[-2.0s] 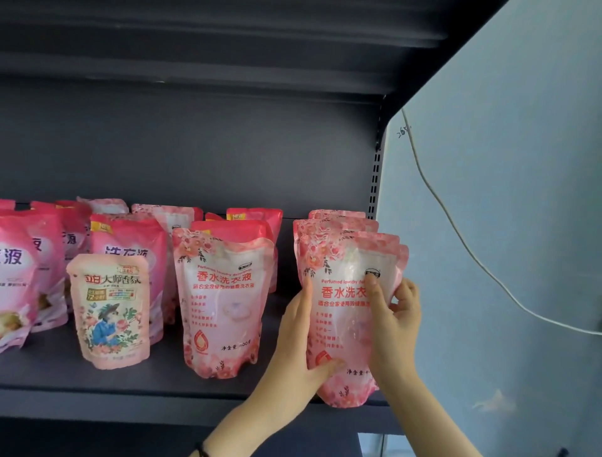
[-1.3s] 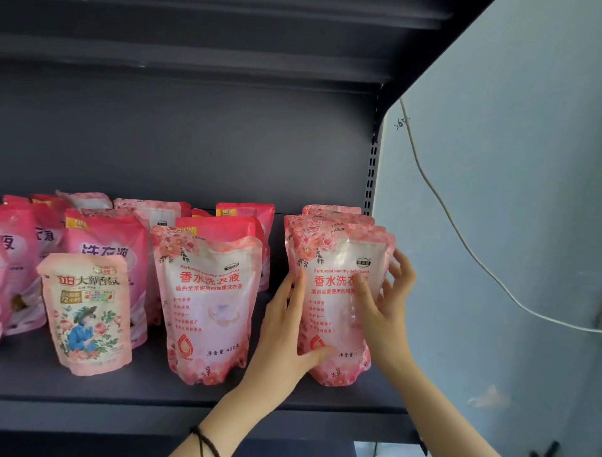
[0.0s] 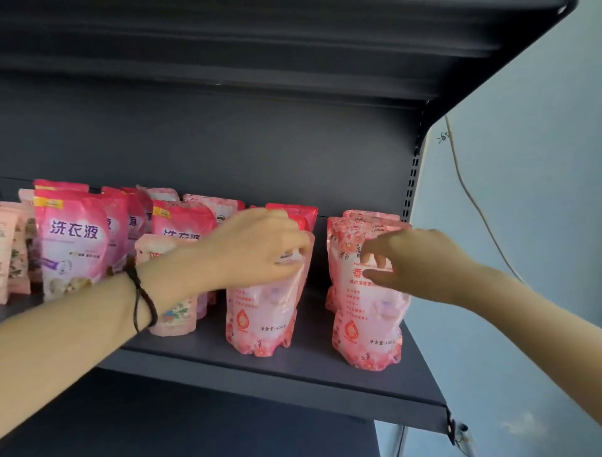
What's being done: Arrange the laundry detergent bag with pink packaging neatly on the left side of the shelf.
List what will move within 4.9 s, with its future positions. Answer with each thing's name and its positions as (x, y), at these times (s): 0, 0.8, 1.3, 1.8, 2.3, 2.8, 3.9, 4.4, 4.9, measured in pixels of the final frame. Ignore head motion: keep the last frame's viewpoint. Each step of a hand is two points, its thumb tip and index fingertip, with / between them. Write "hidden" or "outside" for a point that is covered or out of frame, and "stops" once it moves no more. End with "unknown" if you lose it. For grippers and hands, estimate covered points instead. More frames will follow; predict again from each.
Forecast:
light pink floral perfumed detergent pouch: (265, 297) (258, 286) (258, 286) (274, 288) stops
hot pink detergent pouch with baby picture: (292, 210) (292, 210) (292, 210) (292, 210) (292, 210) (283, 209) (208, 150) (139, 225) (132, 278)
left hand: (299, 261)/(298, 256) (240, 229)/(243, 227) (239, 221)/(226, 229) (250, 192)/(244, 198) (275, 203)/(279, 197) (273, 187)/(269, 183) (176, 74)/(181, 77) (111, 147)/(109, 141) (123, 329)/(106, 256)
right hand: (357, 265)/(353, 256) (281, 234)/(290, 237) (274, 229)/(286, 237) (292, 205)/(298, 207) (305, 208)/(311, 205) (313, 186)/(315, 190) (209, 85)/(210, 92) (151, 164)/(139, 170) (149, 224)/(134, 237)

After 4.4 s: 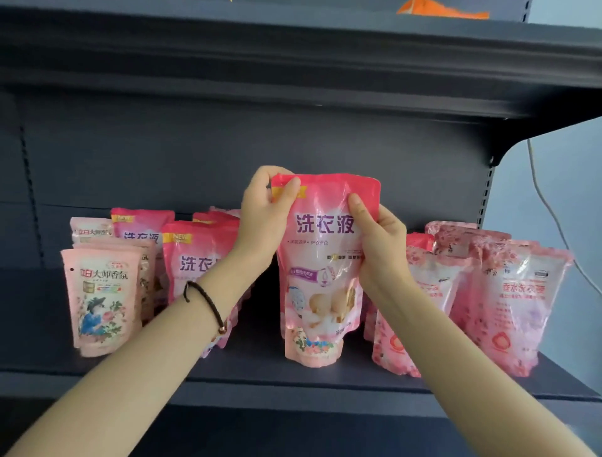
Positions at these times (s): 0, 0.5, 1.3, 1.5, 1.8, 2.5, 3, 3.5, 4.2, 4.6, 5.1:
hot pink detergent pouch with baby picture: (323, 259) (306, 313) (310, 303) stops
small peach pouch with lady illustration: (313, 351) hidden hidden hidden hidden hidden (324, 253) (320, 209) (138, 163) (32, 217) (35, 282)
left hand: (297, 182)/(291, 175) (315, 367)/(295, 294) (318, 348)/(296, 282) (321, 352)/(297, 281) (299, 297)/(288, 237) (325, 237)/(326, 234) (329, 234)/(325, 233) (318, 171)/(313, 173) (72, 106)/(84, 101) outside outside/(2, 241)
right hand: (346, 199)/(339, 205) (333, 258)/(325, 273) (314, 356)/(321, 301) (316, 356)/(321, 299) (344, 309)/(333, 294) (347, 248)/(346, 249) (336, 223)/(334, 224) (332, 173)/(326, 176) (119, 107)/(112, 112) (7, 156)/(2, 166) (17, 243)/(14, 250)

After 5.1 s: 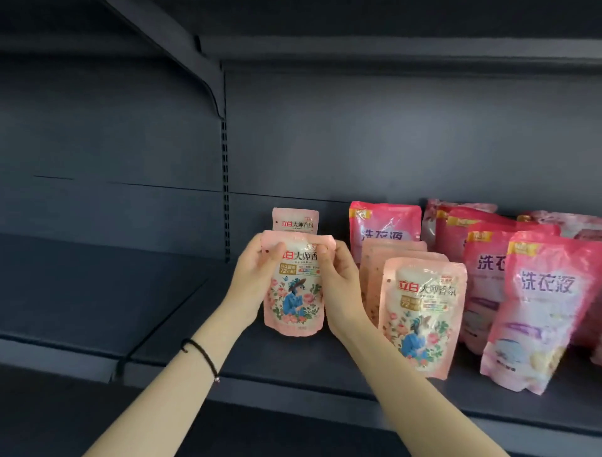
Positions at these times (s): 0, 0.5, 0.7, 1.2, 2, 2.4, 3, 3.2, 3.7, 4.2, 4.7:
small peach pouch with lady illustration: (296, 284) (294, 281) (293, 269) (289, 265) (311, 262) stops
hot pink detergent pouch with baby picture: (541, 309) (541, 309) (541, 309) (541, 309) (539, 311) (531, 313) outside outside outside outside outside
left hand: (286, 245)/(288, 242) (281, 312)/(282, 276) (281, 298)/(282, 270) (277, 279)/(273, 266) (566, 248)/(534, 225) (549, 243)/(532, 240) outside outside outside outside outside
right hand: (317, 246)/(311, 253) (303, 312)/(303, 272) (301, 298)/(300, 267) (303, 287)/(306, 276) outside/(590, 238) outside outside outside outside outside outside

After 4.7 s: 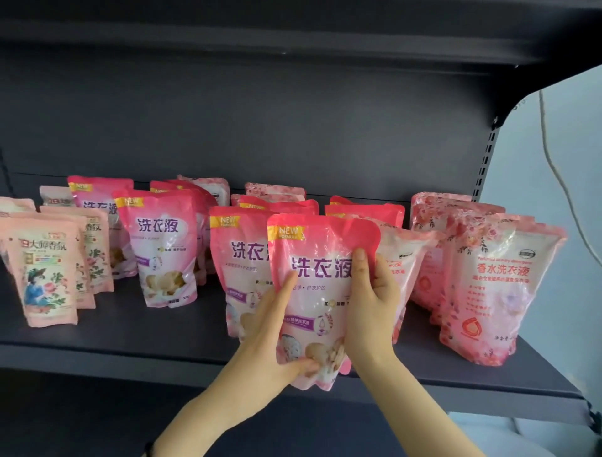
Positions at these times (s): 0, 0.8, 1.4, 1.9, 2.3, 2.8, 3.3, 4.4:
hot pink detergent pouch with baby picture: (317, 300) (259, 289) (197, 278) (137, 266) (152, 260) (146, 254) stops
light pink floral perfumed detergent pouch: (275, 190) (275, 190) (275, 190) (275, 190) (275, 190) (275, 190) (275, 190) (283, 136)
left hand: (324, 363)/(294, 270) (257, 332)/(227, 259) (194, 332)/(155, 250) (135, 318)/(107, 249) (141, 315)/(129, 260) (141, 183)/(157, 173) (245, 181)/(256, 171) (258, 67)/(248, 69)
right hand: (361, 251)/(355, 277) (257, 342)/(273, 267) (203, 329)/(201, 253) (146, 304)/(142, 246) (151, 310)/(146, 259) (188, 190)/(185, 187) (289, 185)/(288, 178) (303, 96)/(305, 91)

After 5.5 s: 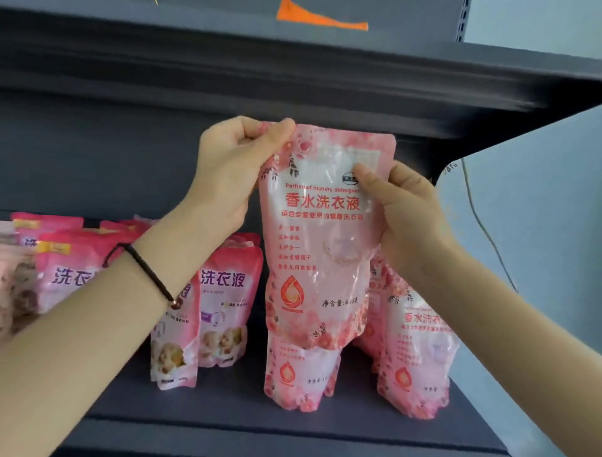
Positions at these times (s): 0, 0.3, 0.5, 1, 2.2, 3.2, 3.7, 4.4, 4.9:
light pink floral perfumed detergent pouch: (320, 236) (311, 315) (305, 337) (305, 352) (307, 323) (319, 316) stops
hot pink detergent pouch with baby picture: (314, 302) (314, 302) (314, 302) (314, 302) (314, 302) (307, 259) (311, 207) (248, 191) (170, 292)
left hand: (291, 126)/(286, 138) (289, 225)/(278, 236) (286, 276)/(261, 243) (311, 417)/(285, 329) (290, 351)/(296, 302) (288, 249)/(285, 244) (289, 169)/(291, 168) (206, 126)/(213, 129) (120, 225)/(134, 230)
right hand: (357, 170)/(351, 168) (344, 257)/(345, 271) (336, 279)/(341, 305) (331, 308)/(341, 295) (316, 352)/(315, 319) (324, 251)/(327, 247) (326, 152)/(325, 153) (270, 101)/(266, 102) (185, 207)/(178, 216)

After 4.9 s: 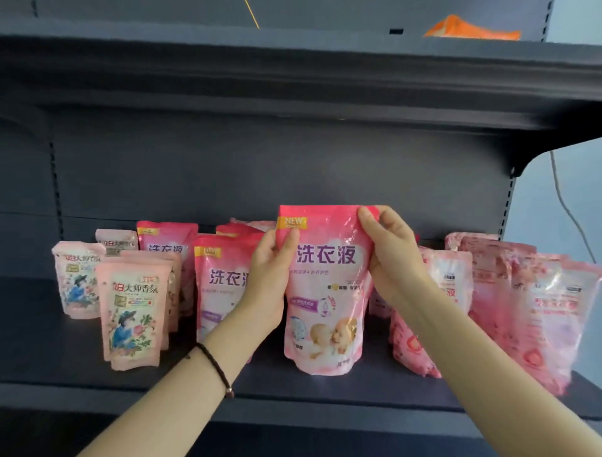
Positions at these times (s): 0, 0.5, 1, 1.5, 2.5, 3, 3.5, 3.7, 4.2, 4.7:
hot pink detergent pouch with baby picture: (325, 287) (331, 326) (328, 328) (329, 318) (336, 297) stops
light pink floral perfumed detergent pouch: (340, 242) (340, 242) (340, 242) (340, 242) (340, 242) (340, 242) (332, 238) (331, 223) (343, 180) (397, 178)
left hand: (300, 229)/(306, 234) (317, 283)/(308, 269) (332, 383)/(310, 317) (331, 369)/(313, 305) (322, 279)/(323, 271) (317, 227)/(318, 221) (315, 232)/(309, 234) (312, 189)/(312, 196) (326, 127)/(326, 128) (381, 124)/(387, 135)
right hand: (358, 211)/(358, 220) (370, 260)/(362, 265) (342, 328)/(370, 274) (320, 357)/(339, 296) (366, 292)/(361, 292) (366, 221)/(354, 217) (349, 232)/(351, 233) (351, 190)/(354, 192) (356, 134)/(365, 138) (416, 118)/(419, 120)

